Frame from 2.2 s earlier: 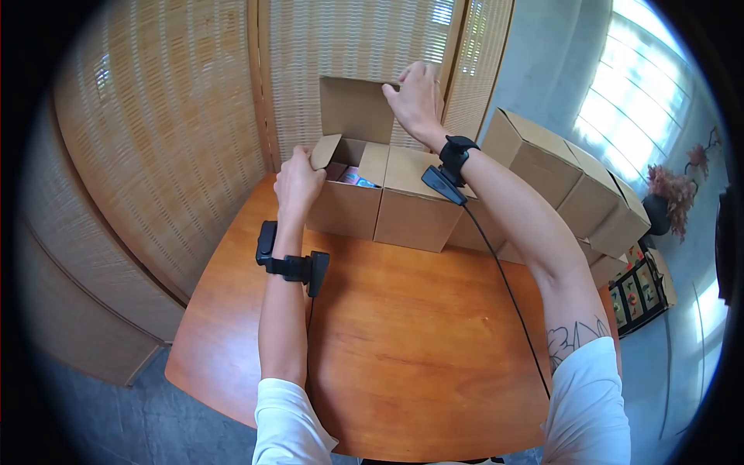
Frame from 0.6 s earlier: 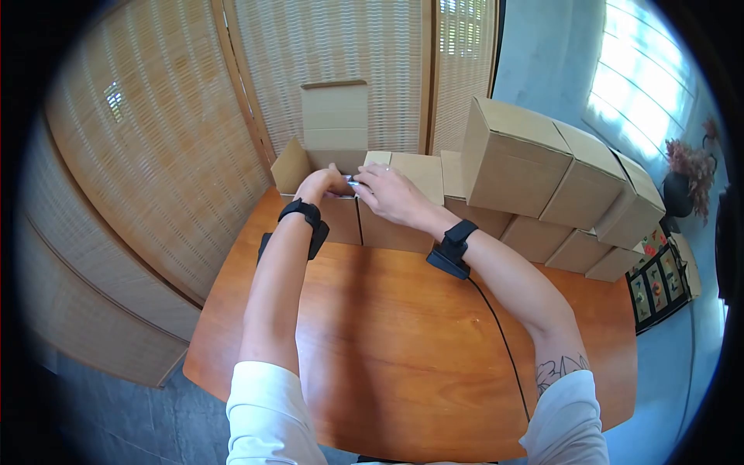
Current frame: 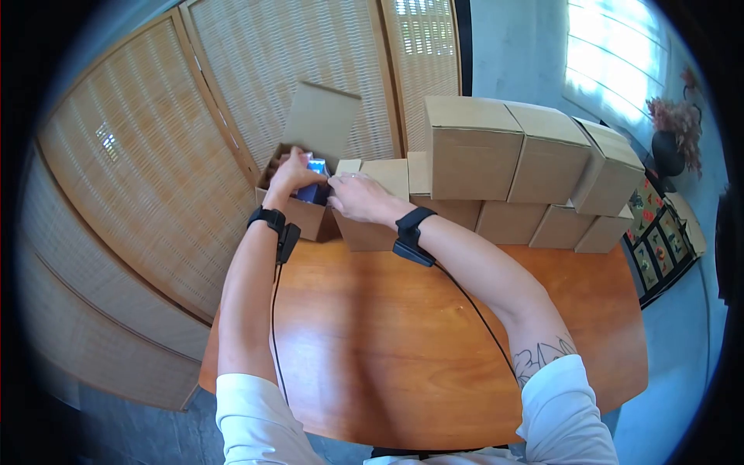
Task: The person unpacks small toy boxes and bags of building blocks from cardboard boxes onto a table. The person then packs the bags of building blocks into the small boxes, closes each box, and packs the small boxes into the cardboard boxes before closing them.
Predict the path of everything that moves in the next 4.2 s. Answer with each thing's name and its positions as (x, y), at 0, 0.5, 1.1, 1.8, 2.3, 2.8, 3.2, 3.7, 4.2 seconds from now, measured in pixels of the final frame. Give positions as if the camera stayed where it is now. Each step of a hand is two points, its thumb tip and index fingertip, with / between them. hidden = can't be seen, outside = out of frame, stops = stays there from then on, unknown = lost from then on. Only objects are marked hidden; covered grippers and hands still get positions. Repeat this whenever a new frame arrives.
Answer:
small blue toy box: (315, 179) (312, 188) (298, 171) (453, 304) (447, 281) (465, 271) (471, 282) (451, 289) (393, 285)
small pink toy box: hidden (301, 175) (274, 154) (457, 268) (457, 252) (456, 243) stops
small pink toy box: hidden (293, 171) (266, 153) (447, 243) (452, 233) (447, 285) stops
left hand: (324, 181)/(298, 152) (324, 187)/(295, 161) (297, 165)/(265, 140) (459, 320)/(435, 244) (448, 301)/(450, 248) (469, 279)/(454, 210) (478, 291)/(476, 248) (485, 282)/(481, 253) (411, 282)/(408, 246)
right hand: (329, 200)/(335, 190) (328, 230)/(329, 217) (332, 208)/(328, 204) (473, 326)/(480, 255) (471, 303)/(473, 268) (482, 270)/(486, 249) (529, 261)/(515, 252) (498, 298)/(485, 284) (538, 253)/(537, 264)

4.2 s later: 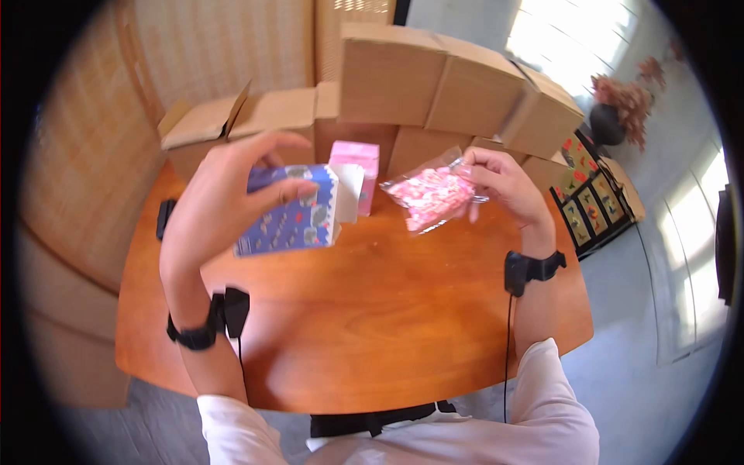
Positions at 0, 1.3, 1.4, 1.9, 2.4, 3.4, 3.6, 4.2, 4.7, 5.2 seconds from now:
small blue toy box: (291, 209) (231, 189) stops
small pink toy box: (355, 177) (338, 185) (339, 187) (347, 178) (340, 180) (269, 225) (243, 235) (266, 204) (237, 202) (217, 203)
bag of pink blocks: (432, 194) (422, 239) stops
bag of blue and white blocks: hidden hidden hidden hidden hidden (443, 179) (442, 205) (461, 210) stops
left hand: (303, 191)/(301, 149) (292, 202)/(306, 174) (295, 212)/(304, 179) (345, 212)/(338, 158) (349, 198)/(353, 133) (249, 248)/(259, 201) (218, 244)/(229, 213) (233, 209)/(258, 165) (225, 218)/(241, 171) (214, 215)/(219, 171)
right hand: (463, 167)/(462, 181) (353, 188)/(358, 153) (349, 197)/(354, 162) (376, 158)/(370, 154) (415, 140)/(413, 113) (470, 166)/(469, 164) (461, 178)/(463, 175) (479, 162)/(480, 152) (479, 170)/(477, 159) (478, 178)/(475, 166)

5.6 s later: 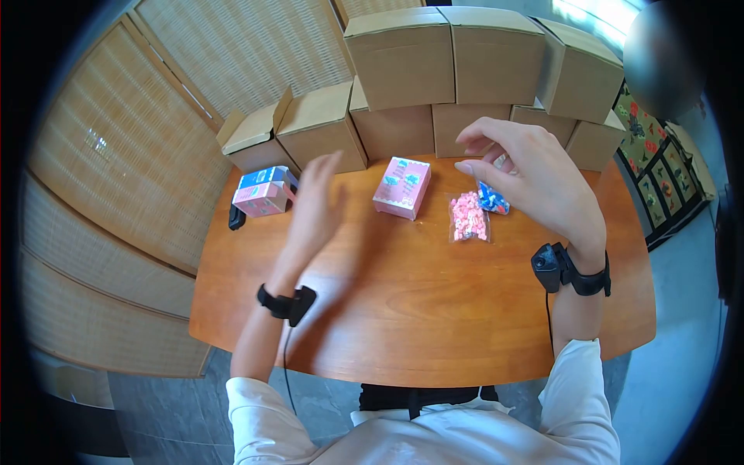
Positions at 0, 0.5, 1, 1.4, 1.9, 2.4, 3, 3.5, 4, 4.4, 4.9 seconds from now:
small pink toy box: (402, 188) (401, 168) (390, 111) (374, 108) (359, 115) (368, 115) (376, 121) (311, 208) (250, 224) (250, 218) (234, 218)
bag of multicolored blocks: hidden hidden hidden hidden hidden hidden hidden (457, 157) (487, 223) (482, 235) (482, 235)
left hand: (342, 187)/(335, 152) (397, 192)/(388, 162) (408, 155)/(400, 101) (343, 124)/(353, 91) (314, 119)/(318, 83) (324, 123)/(300, 61) (345, 140)/(311, 64) (301, 225)/(294, 179) (234, 236)/(233, 213) (238, 224)/(225, 198) (298, 184)/(291, 156)
right hand: (466, 163)/(474, 148) (459, 172)/(467, 141) (425, 190)/(435, 104) (414, 167)/(436, 71) (451, 124)/(443, 67) (436, 151)/(423, 115) (438, 162)/(428, 127) (489, 153)/(484, 155) (507, 216)/(513, 202) (511, 229)/(518, 214) (392, 201)/(388, 185)

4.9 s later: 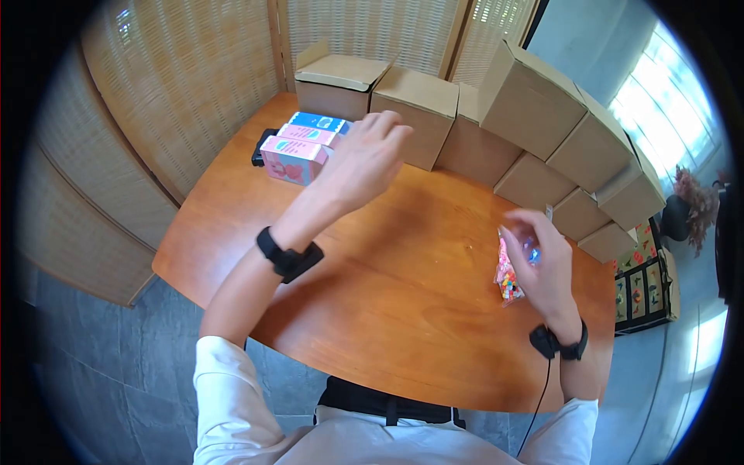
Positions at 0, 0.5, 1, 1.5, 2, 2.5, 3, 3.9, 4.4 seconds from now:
left hand: (396, 158)/(407, 127) (385, 131)/(403, 101) (389, 122)/(402, 102) (388, 126)/(406, 101) (386, 130)/(410, 102) (386, 127)/(411, 101) (382, 129)/(413, 103) (418, 100)/(408, 94) (416, 123)/(406, 94)
right hand: (510, 230)/(515, 215) (429, 105)/(433, 94) (428, 102)/(431, 94) (427, 107)/(439, 95) (434, 99)/(434, 84) (430, 55)/(432, 46) (418, 90)/(422, 89) (518, 327)/(520, 310) (558, 326)/(560, 314)

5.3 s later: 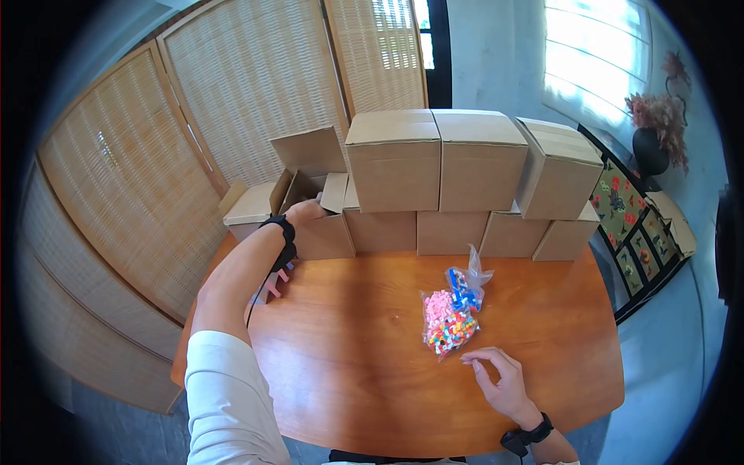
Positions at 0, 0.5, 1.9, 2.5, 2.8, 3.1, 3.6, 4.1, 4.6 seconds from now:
brown cardboard box: (324, 227) (315, 225) (304, 246) (314, 246) (305, 229) stops
stack of teal and blue toy boxes: hidden (312, 184) (291, 177) (237, 222) (275, 228) (343, 213) (393, 233) (432, 223) (400, 250)
left hand: (321, 219)/(326, 213) (332, 193)/(314, 175) (298, 163)/(284, 146) (193, 221)/(234, 203) (230, 229)/(272, 209) (292, 215)/(336, 188) (352, 223)/(390, 218) (367, 238)/(365, 199) (359, 259)/(356, 183)
right hand: (476, 365)/(471, 357) (476, 377)/(471, 369) (343, 252)/(330, 239) (324, 228)/(324, 224) (341, 253)/(349, 227) (371, 287)/(402, 218) (412, 270)/(360, 250) (414, 280)/(479, 203) (435, 264)/(446, 203)

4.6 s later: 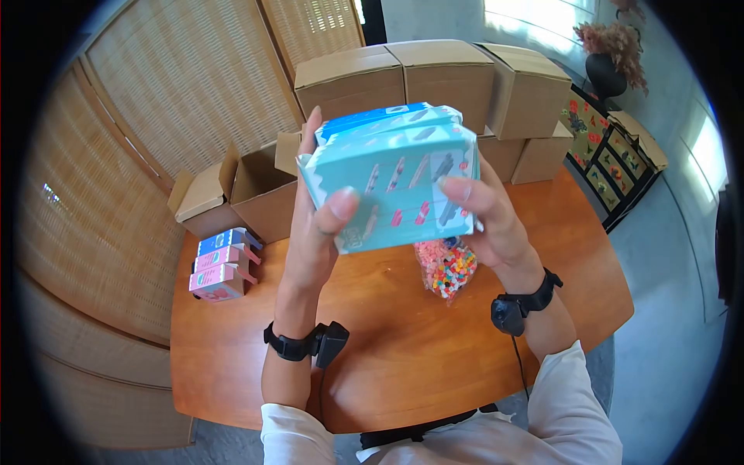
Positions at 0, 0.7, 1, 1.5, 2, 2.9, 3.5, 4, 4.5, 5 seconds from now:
stack of teal and blue toy boxes: (392, 177) (408, 187) (418, 221) (365, 197) (307, 172) (269, 167) (283, 159) (308, 164) (313, 180) (312, 183)
bag of purple blocks: hidden hidden hidden hidden hidden (369, 217) (403, 247) stops
left hand: (350, 191)/(317, 120) (391, 245)/(361, 143) (410, 275)/(395, 153) (355, 190)/(349, 136) (253, 169)/(269, 143) (206, 183)/(231, 142) (215, 191)/(265, 141) (215, 201)/(257, 148) (238, 221)/(270, 171) (240, 221)/(267, 174)
right hand: (445, 180)/(428, 120) (437, 225)/(436, 113) (426, 262)/(406, 155) (443, 171)/(437, 123) (420, 209)/(367, 210) (398, 212)/(390, 207) (394, 206)/(401, 177) (418, 201)/(437, 138) (397, 241)/(401, 176) (412, 227)/(414, 193)

